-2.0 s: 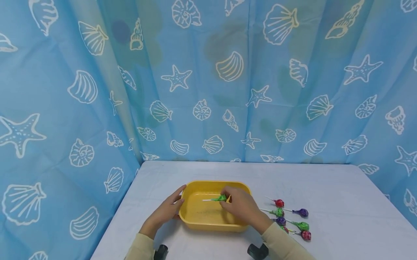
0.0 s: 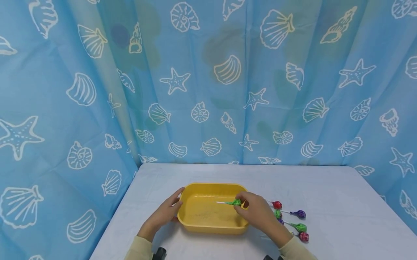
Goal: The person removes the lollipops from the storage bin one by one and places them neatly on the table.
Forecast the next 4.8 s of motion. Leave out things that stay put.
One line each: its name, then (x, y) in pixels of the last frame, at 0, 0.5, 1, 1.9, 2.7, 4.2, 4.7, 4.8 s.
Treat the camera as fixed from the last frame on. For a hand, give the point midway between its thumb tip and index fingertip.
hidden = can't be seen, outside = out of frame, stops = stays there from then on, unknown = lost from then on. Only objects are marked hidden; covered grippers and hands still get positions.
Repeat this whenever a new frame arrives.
green lollipop: (237, 202) (244, 204) (253, 205) (264, 206) (276, 212) (296, 235) (304, 242) (305, 243)
right hand: (237, 201) (244, 203) (252, 203) (263, 204) (274, 210) (294, 231) (301, 240) (303, 241)

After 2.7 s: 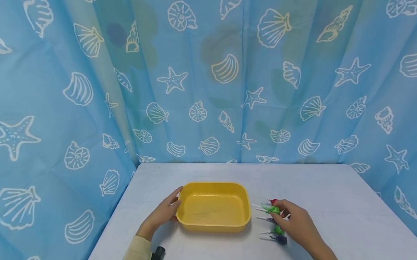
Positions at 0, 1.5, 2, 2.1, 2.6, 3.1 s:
green lollipop: (274, 209) (294, 232) (301, 239) (303, 240) (303, 243) (303, 243)
right hand: (272, 207) (292, 228) (299, 236) (300, 238) (302, 241) (303, 241)

